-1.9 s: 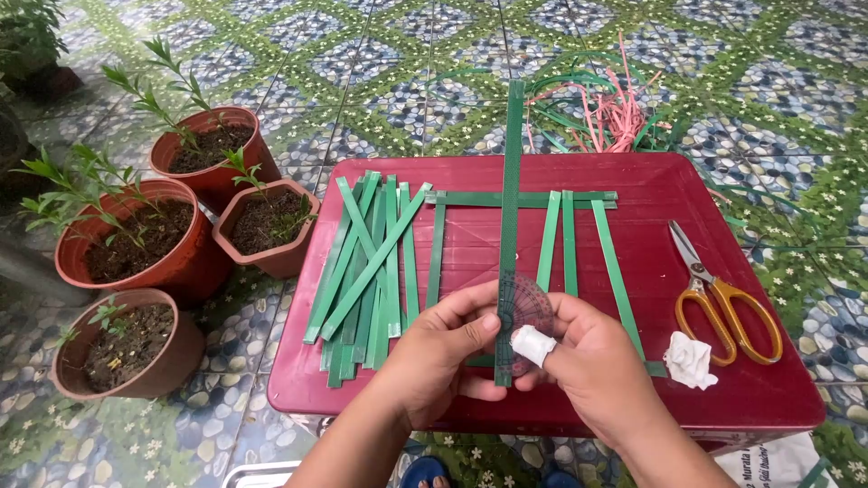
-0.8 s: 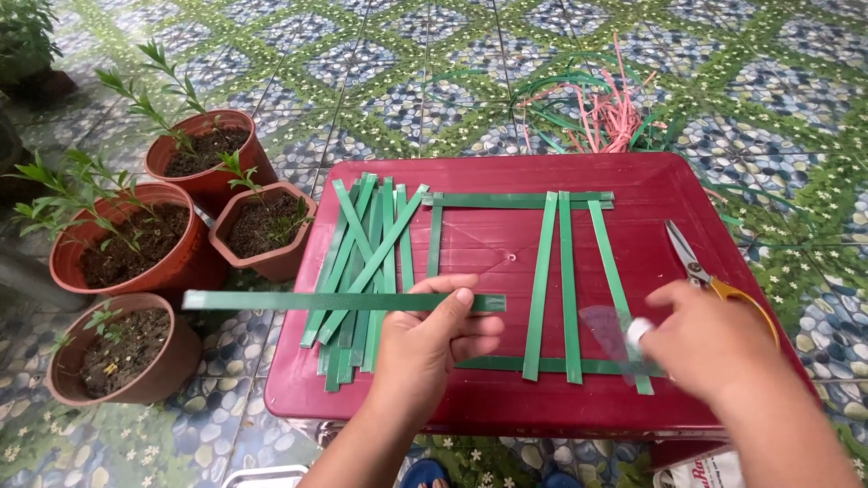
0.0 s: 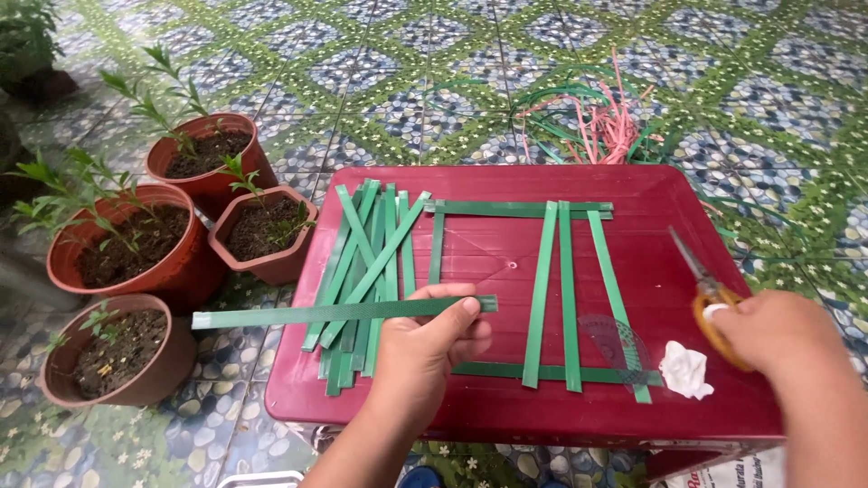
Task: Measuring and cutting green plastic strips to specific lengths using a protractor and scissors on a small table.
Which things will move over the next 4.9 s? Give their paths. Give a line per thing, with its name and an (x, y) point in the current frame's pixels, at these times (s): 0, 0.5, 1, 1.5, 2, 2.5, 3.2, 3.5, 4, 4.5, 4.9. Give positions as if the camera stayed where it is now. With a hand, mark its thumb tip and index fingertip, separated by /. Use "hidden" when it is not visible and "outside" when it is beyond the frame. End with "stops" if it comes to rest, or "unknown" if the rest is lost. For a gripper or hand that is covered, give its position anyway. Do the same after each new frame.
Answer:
green plastic strip: (345, 312) (329, 323) (348, 321) (352, 322) (350, 322) (348, 322) (343, 326) (341, 327) (347, 322) stops
yellow-handled scissors: (713, 297) (527, 331) (501, 344) stops
left hand: (474, 303)/(472, 294) (458, 291)/(455, 274) (467, 296)/(465, 279) (469, 299)/(470, 282) (468, 298)/(469, 282) (469, 298)/(465, 282) (468, 300)/(464, 284) (467, 298)/(467, 285) (469, 299)/(468, 281) stops
right hand: (710, 310)/(731, 330) (498, 374)/(521, 335) (476, 389)/(507, 349) (473, 387)/(510, 354) (482, 379)/(512, 362) (479, 371)/(513, 360) (499, 376)/(527, 365) (515, 378)/(545, 379) (480, 383)/(496, 357) (481, 378)/(504, 361) (502, 382)/(513, 366)

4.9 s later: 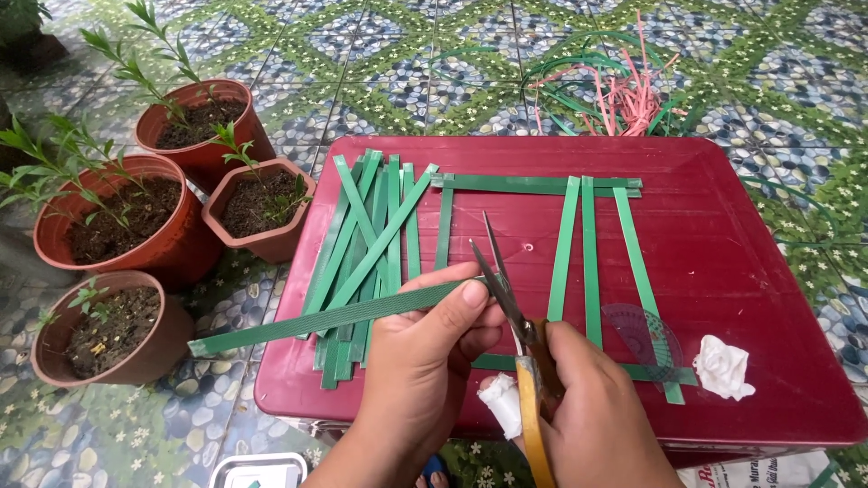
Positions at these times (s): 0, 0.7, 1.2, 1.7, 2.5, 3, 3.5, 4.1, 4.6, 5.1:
yellow-handled scissors: (528, 350) (586, 319) (550, 343) (528, 352) stops
right hand: (518, 385)/(530, 366) (550, 350)/(539, 340) (509, 380)/(515, 358) (510, 393)/(538, 385) (517, 405)/(519, 380) (517, 408)/(539, 389) (520, 410)/(529, 390) (530, 411)/(541, 385) (498, 402)/(515, 379) (525, 417)/(534, 388)

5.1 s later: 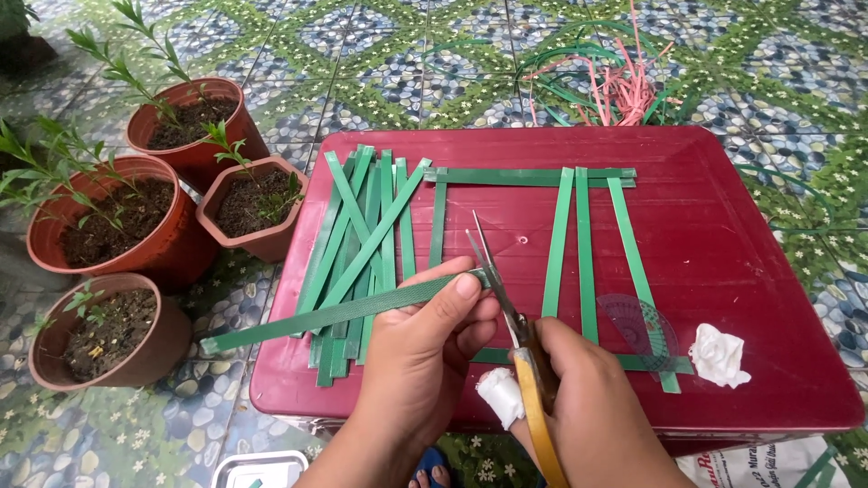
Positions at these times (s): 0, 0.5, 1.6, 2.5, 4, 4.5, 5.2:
green plastic strip: (349, 310) (348, 311) (346, 312) (343, 315) (476, 336) (378, 362) (309, 304)
yellow-handled scissors: (522, 344) (523, 343) (522, 344) (524, 345) (584, 304) (635, 288) (562, 327)
left hand: (472, 282)/(470, 261) (474, 282)/(472, 261) (471, 282)/(469, 261) (472, 283)/(470, 264) (496, 296)/(508, 295) (542, 344)/(549, 337) (465, 278)/(468, 274)
right hand: (521, 409)/(529, 380) (521, 416)/(536, 380) (526, 421)/(526, 375) (530, 417)/(545, 386) (540, 360)/(542, 336) (561, 328)/(574, 307) (530, 361)/(520, 348)

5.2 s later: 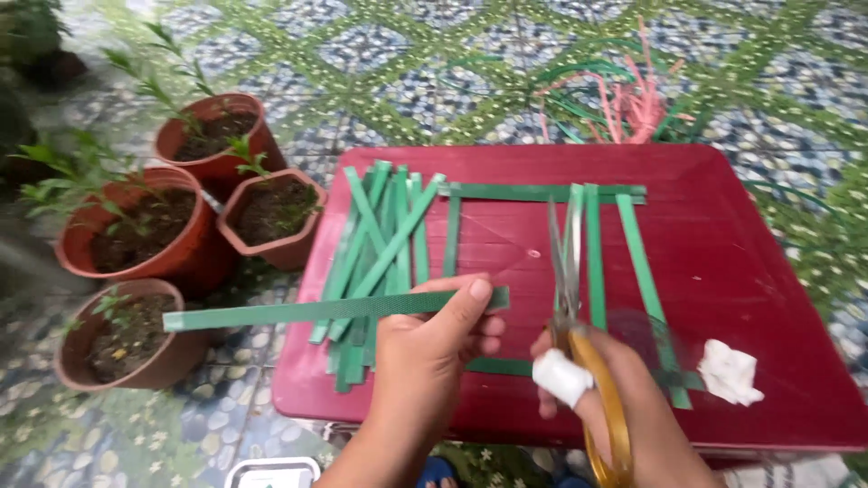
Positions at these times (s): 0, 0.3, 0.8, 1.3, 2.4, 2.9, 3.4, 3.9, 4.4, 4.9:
green plastic strip: (336, 309) (323, 313) (333, 327) (343, 327) (343, 322) (347, 332) (321, 353) (377, 162) (405, 169) (418, 184)
yellow-handled scissors: (574, 338) (532, 358) (532, 359) (530, 357) (529, 362) (602, 329) (625, 306) (569, 333) (545, 354) (546, 357)
left hand: (482, 288)/(485, 285) (482, 289)/(492, 299) (493, 298)/(498, 292) (493, 298)/(500, 294) (482, 290)/(489, 287) (494, 298)/(501, 292) (571, 369)/(577, 339) (497, 307)/(513, 290) (499, 302)/(485, 286) (495, 300)/(484, 277)
right hand: (543, 369)/(533, 357) (507, 409)/(494, 379) (492, 399)/(491, 354) (533, 422)/(538, 390) (507, 409)/(517, 387) (528, 377)/(539, 345) (578, 341)/(573, 324) (540, 361)/(543, 378) (536, 388)/(513, 377) (534, 339)/(514, 372)

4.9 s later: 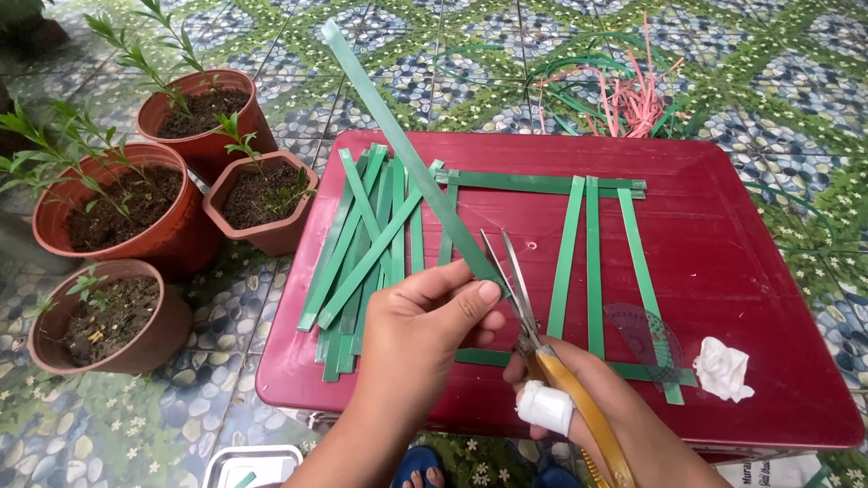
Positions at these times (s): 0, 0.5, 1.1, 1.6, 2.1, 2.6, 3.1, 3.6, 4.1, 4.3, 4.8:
green plastic strip: (416, 165) (420, 170) (421, 165) (423, 167) (430, 177) (420, 161) (412, 160) (416, 171) (416, 176) (417, 176) (425, 188)
right hand: (529, 331)/(507, 364) (539, 360)/(507, 356) (548, 351)/(518, 357) (554, 409)/(539, 344) (542, 409)/(538, 397) (552, 395)/(525, 379) (550, 407)/(520, 384) (566, 418)/(523, 382) (570, 416)/(532, 388) (567, 415)/(532, 392) (559, 404)/(557, 409)

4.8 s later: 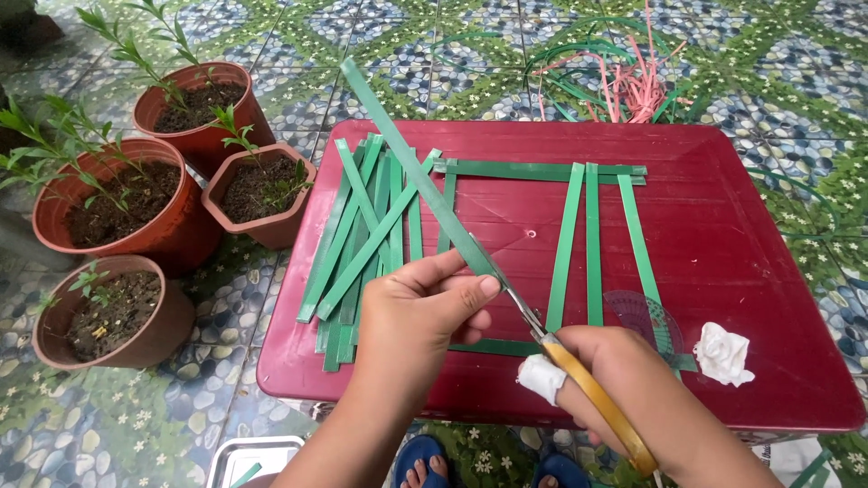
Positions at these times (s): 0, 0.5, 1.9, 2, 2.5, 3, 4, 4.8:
green plastic strip: (422, 176) (381, 160) (500, 382) (502, 381) (601, 281) (610, 286) (618, 282) (614, 289)
yellow-handled scissors: (549, 343) (618, 291) (792, 263) stops
left hand: (493, 284)/(467, 255) (514, 295)/(496, 294) (487, 317)/(506, 291) (485, 300)/(500, 283) (544, 339)/(546, 363) (521, 334)/(509, 369) (522, 330)/(510, 367) (525, 344)/(529, 386)
right hand: (560, 391)/(557, 397) (564, 340)/(558, 313) (598, 291)/(557, 369) (519, 368)/(515, 375) (604, 301)/(592, 301) (689, 266)/(675, 239) (711, 246)/(695, 228) (716, 255)/(727, 230)

